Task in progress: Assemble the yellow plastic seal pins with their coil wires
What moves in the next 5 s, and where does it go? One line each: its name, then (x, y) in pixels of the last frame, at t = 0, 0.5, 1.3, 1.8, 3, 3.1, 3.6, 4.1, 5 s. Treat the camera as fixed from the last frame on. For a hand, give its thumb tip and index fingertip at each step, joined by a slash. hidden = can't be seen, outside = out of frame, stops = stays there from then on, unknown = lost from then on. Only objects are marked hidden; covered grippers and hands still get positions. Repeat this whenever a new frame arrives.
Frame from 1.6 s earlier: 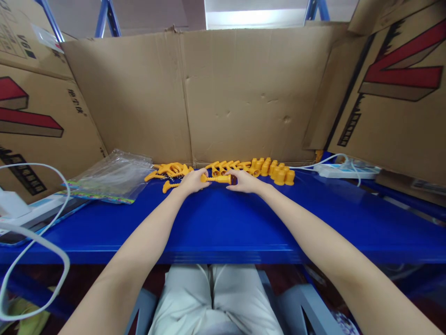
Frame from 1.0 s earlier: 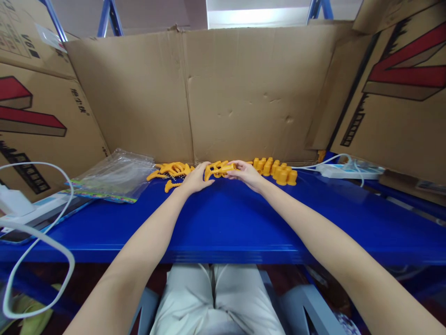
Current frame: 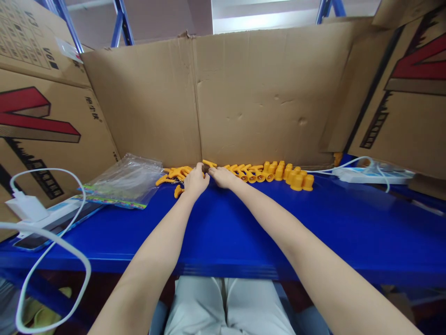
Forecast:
yellow T-handle corkscrew with sleeve: (210, 167) (215, 172) (220, 173) stops
yellow T-handle pin with coil: (179, 191) (179, 191) (179, 191) (186, 184) (196, 175) (202, 178) (221, 185) stops
yellow plastic sleeve: (298, 182) (298, 182) (298, 182) (294, 184) (262, 181) (260, 181) (248, 185) (244, 186) (241, 185)
left hand: (205, 174)/(204, 166) (207, 175)/(205, 168) (207, 177)/(208, 178) (195, 181)/(191, 176) (197, 179)/(198, 175) (201, 180)/(203, 178) (220, 189)/(218, 186) (221, 187)/(220, 183) (223, 189)/(221, 184)
right hand: (215, 177)/(209, 176) (217, 180)/(214, 181) (274, 168)/(271, 168) (295, 181)/(295, 178) (258, 189)/(262, 186) (256, 189)/(260, 184) (249, 190)/(244, 184) (246, 191)/(240, 184) (245, 189)/(242, 183)

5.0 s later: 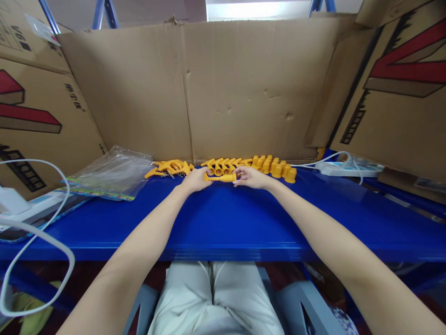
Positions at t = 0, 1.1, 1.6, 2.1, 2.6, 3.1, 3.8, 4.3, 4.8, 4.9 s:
yellow T-handle pin with coil: (211, 177) (211, 176) (211, 176) (210, 175) (238, 146) (239, 158) stops
yellow plastic sleeve: (229, 178) (229, 176) (228, 176) (227, 172) (247, 150) (244, 162) stops
yellow plastic sleeve: (277, 170) (277, 170) (277, 170) (277, 170) (277, 170) (277, 170) (277, 170) (274, 171) (266, 177) (260, 178)
left hand: (212, 182)/(210, 177) (215, 182)/(210, 175) (215, 182)/(209, 175) (217, 182)/(212, 171) (213, 178)/(214, 166) (212, 180)/(213, 172) (212, 180)/(213, 174) (213, 181)/(214, 178) (210, 180)/(213, 178) (202, 175)/(206, 172)
right hand: (232, 182)/(230, 176) (231, 169)/(231, 177) (229, 180)/(231, 175) (232, 174)/(234, 170) (243, 154)/(245, 147) (248, 172)/(239, 163) (260, 169)/(255, 163) (268, 167)/(265, 166) (258, 173)/(258, 169) (253, 172)/(255, 171)

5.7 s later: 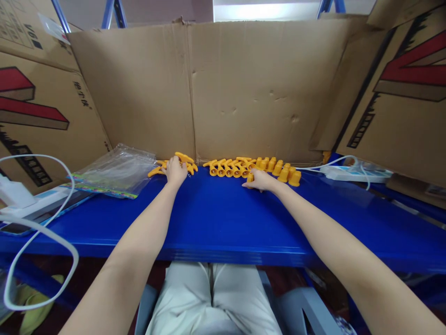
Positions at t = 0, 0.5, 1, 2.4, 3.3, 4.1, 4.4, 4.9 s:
yellow T-handle pin with coil: (183, 158) (195, 154) (211, 160) (214, 176) stops
yellow plastic sleeve: (251, 178) (243, 176) (235, 181) (234, 176) stops
left hand: (183, 164)/(183, 160) (198, 157)/(195, 165) (215, 161)/(216, 165) (213, 182)/(213, 177) stops
right hand: (243, 186)/(247, 180) (243, 184)/(242, 178) (236, 186)/(231, 181) (234, 181)/(230, 174) (235, 172)/(239, 183) (237, 167)/(239, 183) (238, 166)/(236, 184) (233, 174)/(239, 182)

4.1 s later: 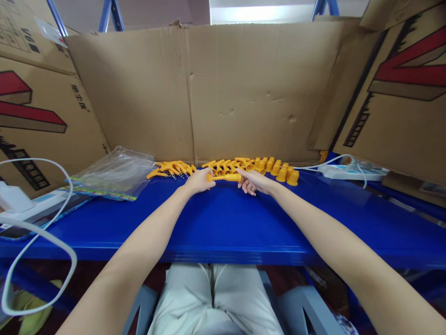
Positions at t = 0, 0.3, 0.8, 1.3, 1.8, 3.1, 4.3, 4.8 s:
yellow T-handle pin with coil: (213, 178) (213, 178) (212, 179) (212, 179) (212, 178) (213, 178) (250, 158) (249, 159)
yellow plastic sleeve: (233, 177) (232, 178) (230, 179) (231, 178) (231, 177) (231, 176) (257, 166) (257, 166)
right hand: (236, 167)/(238, 184) (237, 166)/(236, 185) (232, 174)/(238, 182) (234, 169)/(237, 183) (236, 167)/(236, 179) (232, 174)/(234, 175) (257, 172)/(251, 164) (258, 175)/(254, 160)

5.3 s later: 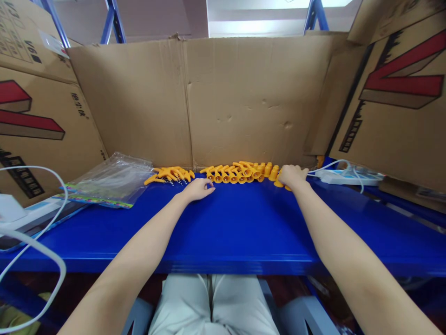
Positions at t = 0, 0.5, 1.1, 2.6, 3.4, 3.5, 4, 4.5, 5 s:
yellow T-handle pin with coil: hidden hidden (179, 173) (187, 175) (208, 180) (209, 181) (207, 180) (212, 186) (210, 186)
yellow plastic sleeve: (280, 180) (273, 181) (250, 183) (249, 182) (236, 184) (234, 184) (233, 184) (232, 186) (228, 185)
left hand: (214, 189)/(212, 189) (214, 189)/(212, 190) (184, 181)/(187, 175) (184, 177)/(189, 172) (204, 182)/(207, 179) (204, 183)/(207, 180) (205, 184)/(207, 180) (214, 191)/(214, 187) (210, 191)/(209, 188)
right hand: (281, 176)/(283, 173) (273, 179)/(272, 176) (247, 191)/(250, 187) (245, 191)/(250, 187) (235, 188)/(231, 183) (234, 189)/(230, 183) (233, 190)/(228, 184) (232, 190)/(225, 183) (230, 186)/(232, 184)

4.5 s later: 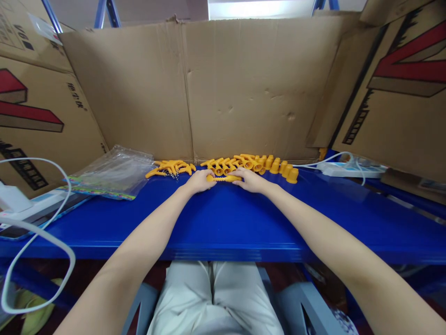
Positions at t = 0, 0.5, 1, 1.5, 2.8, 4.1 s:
right hand: (233, 182)/(225, 175) (231, 178)/(233, 176) (232, 175)/(235, 178) (235, 166)/(237, 182) (231, 174)/(235, 181) (233, 169)/(234, 173)

